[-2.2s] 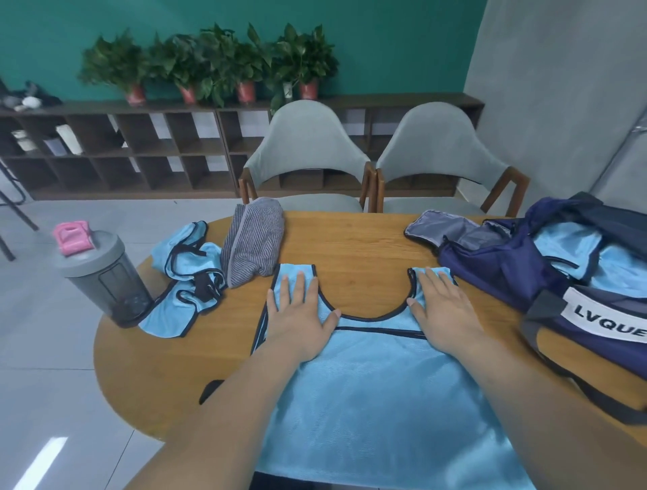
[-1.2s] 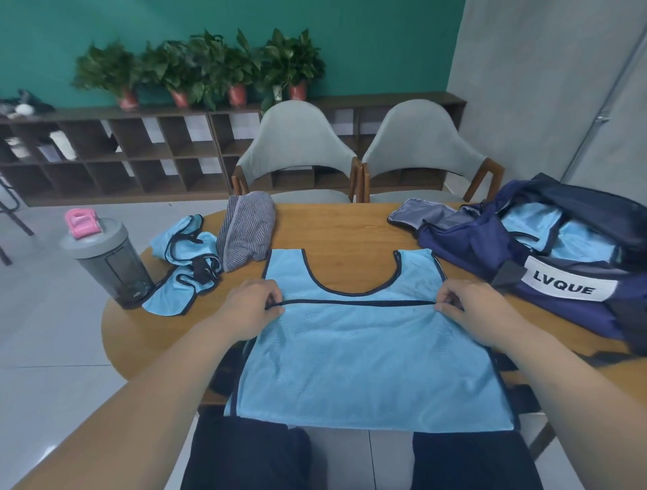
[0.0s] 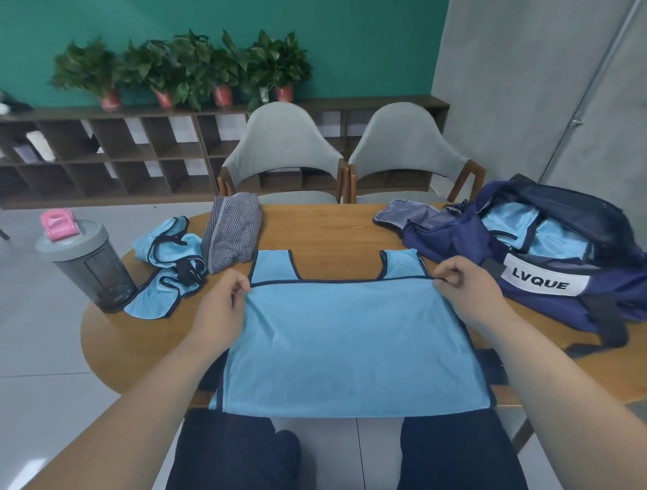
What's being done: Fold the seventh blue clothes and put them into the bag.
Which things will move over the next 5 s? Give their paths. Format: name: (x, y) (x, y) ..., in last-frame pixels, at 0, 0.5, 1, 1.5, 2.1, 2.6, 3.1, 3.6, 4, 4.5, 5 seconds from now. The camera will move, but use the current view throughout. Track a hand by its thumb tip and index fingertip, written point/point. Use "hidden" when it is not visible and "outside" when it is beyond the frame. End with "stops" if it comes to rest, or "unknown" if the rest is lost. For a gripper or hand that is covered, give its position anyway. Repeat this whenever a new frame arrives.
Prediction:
light blue sports vest with black trim: (346, 338) (347, 338) (342, 320) (339, 318) (340, 318) (342, 314) (336, 314) (337, 316) (338, 325) (327, 323) (333, 322)
left hand: (239, 293)/(247, 294) (248, 301)/(259, 292) (263, 277)/(266, 268) (249, 276)/(254, 259) (318, 289)/(303, 265) (310, 282)/(290, 263) (294, 316)/(274, 288) (307, 331)/(290, 299) (286, 336)/(276, 300) (400, 344)/(387, 303) (445, 386)/(442, 339)
right hand: (434, 282)/(436, 276) (437, 286)/(422, 287) (416, 275)/(407, 262) (426, 271)/(412, 248) (361, 282)/(369, 263) (376, 271)/(390, 256) (374, 306)/(385, 282) (369, 326)/(380, 301) (389, 341)/(405, 312) (403, 291)/(405, 271) (428, 281)/(424, 270)

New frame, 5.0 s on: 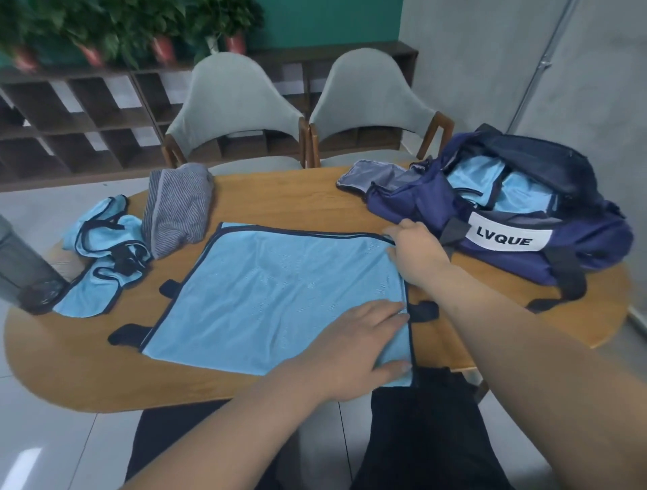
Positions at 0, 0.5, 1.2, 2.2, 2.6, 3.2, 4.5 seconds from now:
light blue sports vest with black trim: (293, 300) (294, 302) (265, 305) (249, 312) (268, 292) (279, 293) (292, 291)
left hand: (407, 358)/(405, 309) (395, 376)/(412, 361) (333, 299)/(321, 292) (165, 317)/(156, 318) (181, 274)/(164, 282) (198, 275)/(194, 269) (255, 273)/(240, 255)
right hand: (393, 247)/(389, 236) (407, 252)/(404, 242) (377, 212)/(374, 203) (267, 227)/(260, 224) (291, 251)/(294, 245) (291, 255)/(292, 242) (305, 271)/(310, 249)

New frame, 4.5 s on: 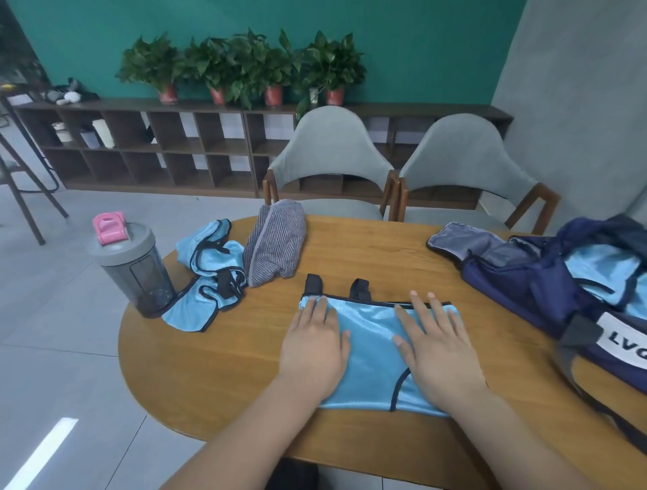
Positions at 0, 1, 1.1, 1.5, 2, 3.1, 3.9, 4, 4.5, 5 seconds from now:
light blue sports vest with black trim: (379, 354) (379, 351) (378, 351) (382, 350) (385, 350) (382, 349) (386, 350) (388, 351) (360, 345) (340, 352)
left hand: (347, 327)/(332, 303) (352, 334)/(332, 303) (350, 334)/(333, 305) (369, 347)/(341, 301) (383, 343)/(366, 303) (480, 443)/(470, 393) (485, 415)/(481, 415) (486, 401)/(492, 397) (348, 355)/(364, 351) (289, 369)/(296, 356)
right hand: (398, 336)/(401, 311) (380, 279)/(376, 272) (363, 302)/(360, 298) (390, 332)/(374, 315) (412, 335)/(404, 306) (452, 322)/(460, 317) (457, 319)/(463, 313) (459, 312)/(463, 307) (363, 272)/(365, 270) (336, 282)/(339, 277)

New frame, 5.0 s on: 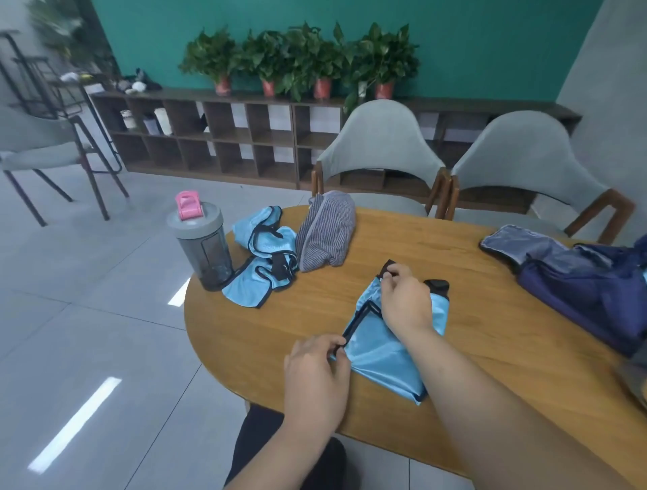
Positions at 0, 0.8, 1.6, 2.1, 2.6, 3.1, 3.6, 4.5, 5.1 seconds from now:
light blue sports vest with black trim: (389, 341) (403, 313) (409, 313) (413, 325) (406, 324) (412, 325) (415, 321) (421, 327) (409, 323)
left hand: (341, 351)/(348, 339) (361, 345)/(365, 329) (383, 359)/(384, 348) (380, 320)/(386, 301) (402, 318)/(390, 284) (399, 349)/(400, 311) (408, 378)/(402, 352) (390, 324)/(387, 307) (384, 300)/(382, 298)
right hand: (388, 273)/(390, 269) (411, 364)/(412, 338) (452, 364)/(447, 357) (454, 326)/(447, 324) (414, 318)/(417, 292) (435, 355)/(436, 314) (437, 374)/(441, 366) (461, 333)/(460, 315) (443, 308)/(432, 303)

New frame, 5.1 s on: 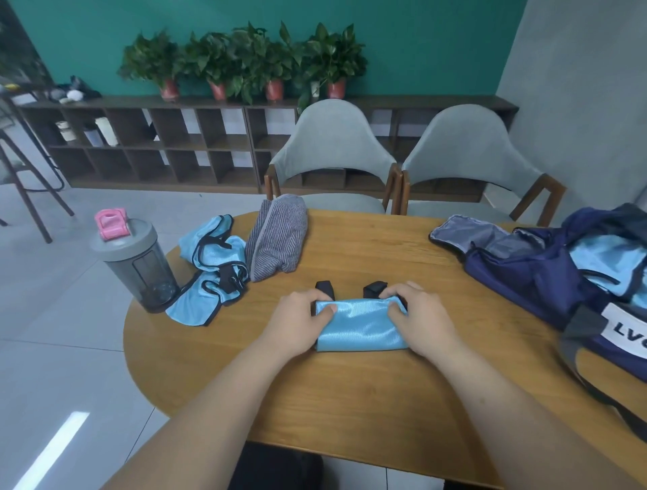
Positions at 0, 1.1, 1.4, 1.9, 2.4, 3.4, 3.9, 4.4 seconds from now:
light blue sports vest with black trim: (361, 323) (370, 326) (366, 325) (364, 322) (364, 322) (384, 335) (424, 344) (539, 300)
left hand: (334, 303)/(333, 302) (354, 324)/(352, 291) (356, 325)/(352, 289) (358, 347)/(353, 307) (361, 350)/(344, 302) (344, 319)/(340, 319) (429, 327)/(417, 328) (555, 285)/(543, 285)
right hand: (392, 305)/(382, 301) (402, 317)/(397, 290) (373, 322)/(389, 290) (374, 319)/(393, 288) (372, 322)/(395, 286) (403, 315)/(414, 324) (446, 333)/(452, 343) (592, 286)/(625, 261)

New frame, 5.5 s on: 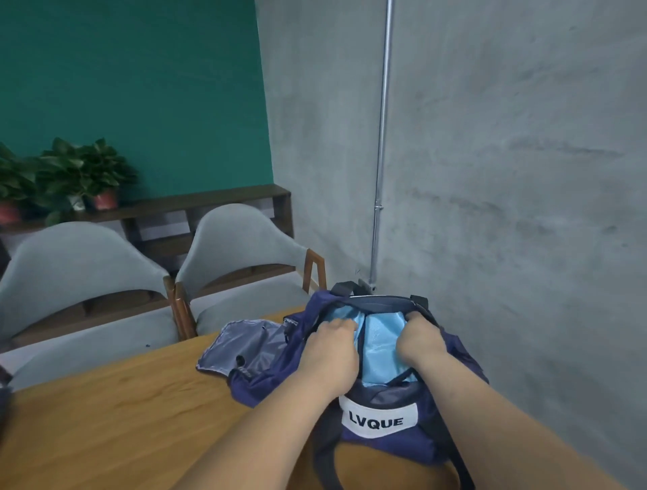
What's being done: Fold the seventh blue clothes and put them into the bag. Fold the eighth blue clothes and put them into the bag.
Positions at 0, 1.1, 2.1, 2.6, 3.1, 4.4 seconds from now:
left hand: (350, 341)/(354, 328) (381, 382)/(374, 351) (246, 401)/(246, 351) outside outside outside
right hand: (408, 338)/(404, 322) (375, 353)/(383, 331) (270, 364)/(275, 329) outside/(53, 469) outside outside

